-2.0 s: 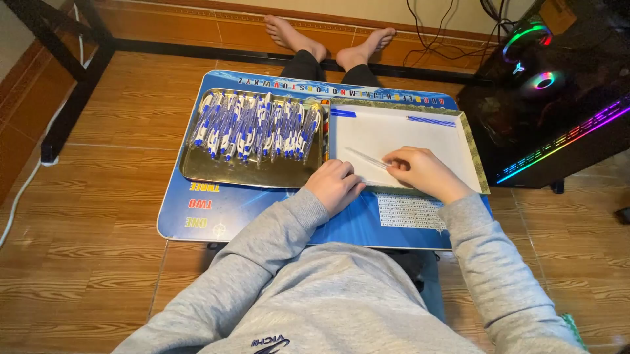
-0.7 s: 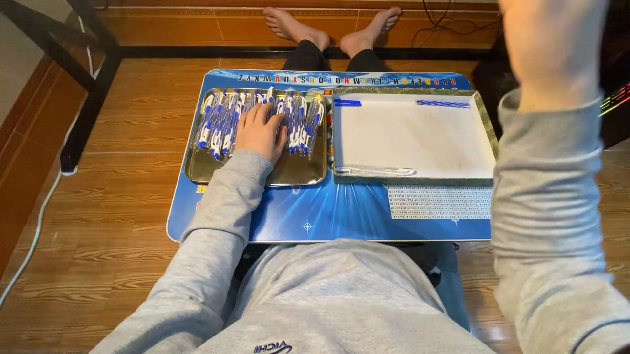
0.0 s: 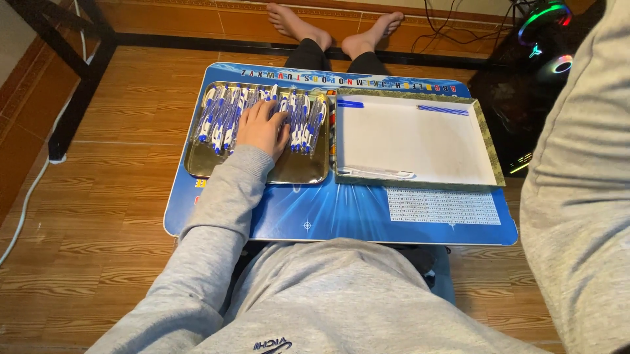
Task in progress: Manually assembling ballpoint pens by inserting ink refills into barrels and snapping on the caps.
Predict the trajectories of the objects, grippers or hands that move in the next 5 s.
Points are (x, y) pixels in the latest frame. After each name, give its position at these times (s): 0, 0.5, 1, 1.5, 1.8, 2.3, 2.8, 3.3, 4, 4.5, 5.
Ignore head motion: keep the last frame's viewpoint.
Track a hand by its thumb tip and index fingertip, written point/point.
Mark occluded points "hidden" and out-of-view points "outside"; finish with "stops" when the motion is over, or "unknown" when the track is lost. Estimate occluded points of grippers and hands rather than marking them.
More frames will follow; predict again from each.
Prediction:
clear ballpoint pen with white clip: hidden hidden hidden hidden hidden hidden hidden (278, 76) hidden hidden (311, 93)
thin blue ink refill: hidden hidden hidden hidden hidden hidden (443, 112) (442, 123) (447, 134) (446, 111) (419, 90)
blue pen push button: hidden hidden hidden hidden hidden hidden hidden (286, 49) hidden hidden (323, 62)
left hand: (287, 126)/(285, 115) (287, 126)/(285, 116) (279, 126)/(288, 118) (271, 128)/(278, 117) (275, 125)/(278, 114) (277, 127)/(273, 119) (276, 125)/(267, 118) (273, 98)/(270, 98) (272, 111)/(276, 107) (280, 120)/(282, 111) (306, 114)/(315, 97)
right hand: (386, 88)/(373, 88) (426, 228)/(354, 207) (403, 118)/(398, 102) (444, 141)/(458, 127) (445, 139)/(460, 122) (443, 132)/(451, 120) (445, 129)/(449, 119) (451, 129)/(449, 129) (454, 143)/(454, 146) (450, 129)/(455, 125) (418, 112)/(397, 111)

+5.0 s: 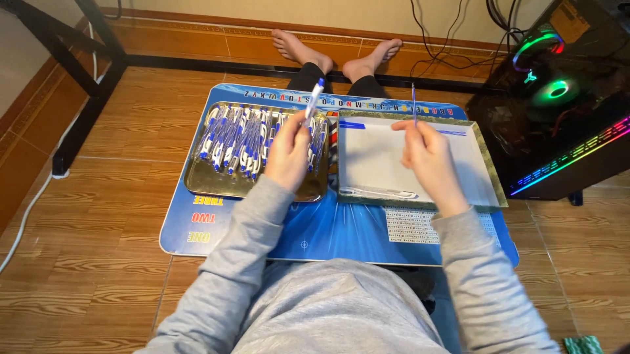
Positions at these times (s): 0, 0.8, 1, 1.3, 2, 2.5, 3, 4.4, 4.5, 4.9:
clear ballpoint pen with white clip: (309, 112) (344, 141) (347, 147) (355, 158) (353, 164) (348, 162) (349, 167) (354, 183) (354, 183) (347, 147)
thin blue ink refill: (414, 111) (382, 159) (381, 161) (390, 150) (411, 142) (397, 142) (385, 122) (355, 129) (355, 129) (401, 136)
blue pen push button: (321, 84) (346, 109) (342, 114) (356, 127) (378, 146) (375, 140) hidden hidden hidden hidden
left hand: (304, 132)/(313, 116) (348, 140)/(343, 132) (350, 144)/(343, 135) (362, 158)/(354, 144) (365, 169)/(358, 157) (361, 165)/(355, 152) (350, 163)/(357, 162) (356, 168)/(357, 166) (356, 169)/(357, 166) (333, 150)/(330, 143)
right hand: (413, 132)/(393, 130) (361, 149)/(354, 138) (360, 149)/(351, 139) (378, 144)/(362, 137) (387, 139)/(378, 138) (369, 142)/(365, 139) (382, 116)/(381, 116) (345, 130)/(345, 129) (347, 130)/(345, 128) (389, 133)/(366, 129)

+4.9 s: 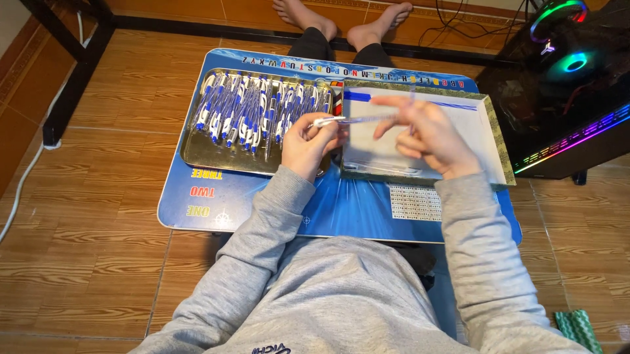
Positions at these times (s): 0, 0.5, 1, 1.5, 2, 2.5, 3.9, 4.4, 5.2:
clear ballpoint pen with white clip: (352, 120) (391, 83) (470, 77) (429, 93) (406, 113) (379, 130) (376, 158) stops
thin blue ink refill: (411, 108) (448, 93) (490, 76) (446, 98) (410, 114) (384, 127) hidden hidden (487, 164)
thin blue ink refill with spring: hidden (347, 130) (323, 110) (323, 110) (332, 114) (337, 115) (343, 120) (354, 130) (355, 130)
left hand: (337, 124)/(333, 117) (346, 134)/(346, 127) (318, 118)/(333, 126) (316, 115)/(331, 124) (326, 121)/(338, 129) (330, 123)/(342, 130) (338, 129)/(345, 134) (349, 136)/(354, 138) (348, 140)/(354, 142)
right hand: (399, 105)/(374, 101) (386, 86)/(381, 86) (473, 74)/(455, 81) (431, 99)/(417, 93) (398, 116)/(397, 111) (375, 130)/(373, 126) (368, 116)/(355, 116) (395, 99)/(388, 97) (486, 169)/(487, 182)

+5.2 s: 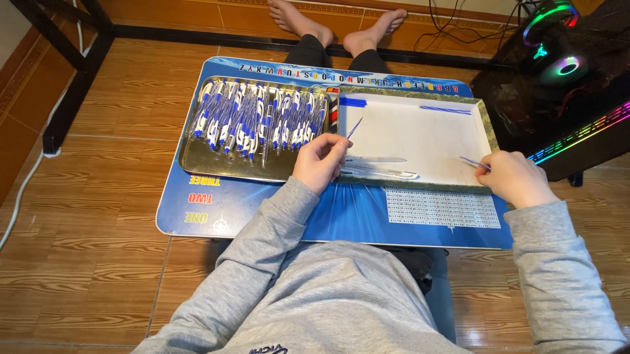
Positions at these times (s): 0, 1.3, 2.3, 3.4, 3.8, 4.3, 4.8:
thin blue ink refill: (482, 166) (417, 138) (435, 121) (498, 145) (494, 148) stops
thin blue ink refill with spring: (350, 134) (368, 141) (438, 113) stops
left hand: (344, 143)/(350, 145) (368, 148)/(372, 151) (364, 188)/(362, 181) (321, 190)/(319, 169) (315, 187)/(308, 183) (320, 188)/(315, 183) (321, 189)/(315, 185)
right hand: (481, 171)/(483, 184) (371, 132)/(368, 129) (431, 124)/(426, 117) (480, 140)/(491, 166) (481, 147)/(480, 146) (479, 146)/(476, 148) (477, 148)/(481, 146)

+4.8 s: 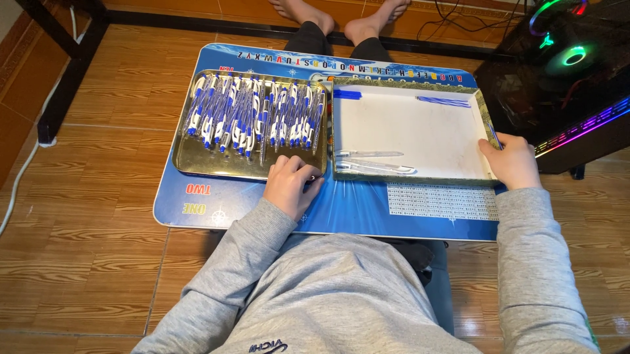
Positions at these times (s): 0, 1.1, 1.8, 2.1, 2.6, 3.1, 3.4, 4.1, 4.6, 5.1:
thin blue ink refill: (496, 140) (496, 142) (495, 142) (498, 136) (538, 121) (458, 127) (465, 125) (425, 133) (417, 122) (398, 143)
clear ballpoint pen with white clip: hidden hidden hidden (239, 137) (252, 126) (397, 117) (403, 128) (382, 163) (357, 162) (357, 142)
blue pen push button: hidden hidden hidden hidden hidden (440, 101) (445, 99) (393, 117) (365, 118) (334, 99)
left hand: (322, 181)/(317, 176) (323, 180)/(317, 176) (274, 146)/(268, 135) (267, 151)/(254, 145) (249, 129)/(241, 132) (353, 138)/(357, 128) (360, 162)/(368, 147) (381, 226)/(387, 154) (356, 156)/(360, 149) (360, 131)/(355, 117)
right hand: (482, 140)/(486, 137) (483, 141)/(482, 143) (482, 142)/(484, 139) (490, 130)/(497, 134) (531, 106)/(524, 121) (415, 111)/(405, 104) (428, 110)/(410, 109) (388, 137)/(375, 138) (393, 126)/(382, 147) (378, 132)/(361, 131)

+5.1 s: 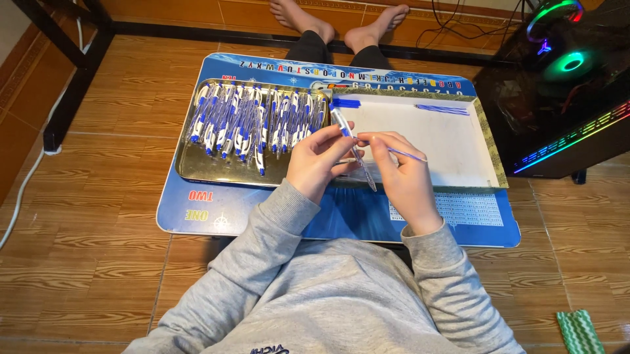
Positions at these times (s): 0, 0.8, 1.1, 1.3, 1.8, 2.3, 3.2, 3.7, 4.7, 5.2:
thin blue ink refill: (394, 150) (399, 132) (413, 131) (418, 124) (435, 123) (397, 119) (354, 115) (359, 114) (462, 73) (448, 99)
clear ballpoint pen with white clip: (354, 149) (356, 147) (351, 150) (346, 149) (355, 157) (346, 161) (345, 163) (353, 170) (435, 68) (417, 94)
blue pen push button: (332, 107) (360, 108) (356, 112) (361, 116) (385, 128) (364, 117) (342, 105) stops
left hand: (357, 138)/(352, 125) (368, 141)/(361, 128) (363, 146)/(353, 135) (363, 148)/(351, 136) (371, 159)/(365, 148) (358, 146)/(359, 144) (357, 148)/(359, 148) (354, 149)/(357, 145) (345, 148)/(352, 147) (343, 146)/(348, 145)
right hand: (375, 139)/(358, 139) (389, 125)/(370, 123) (401, 125)/(381, 124) (406, 125)/(396, 107) (394, 114)/(382, 111) (373, 118)/(373, 111) (343, 119)/(346, 116) (348, 115)/(349, 112) (422, 74)/(419, 79) (416, 102)/(414, 91)

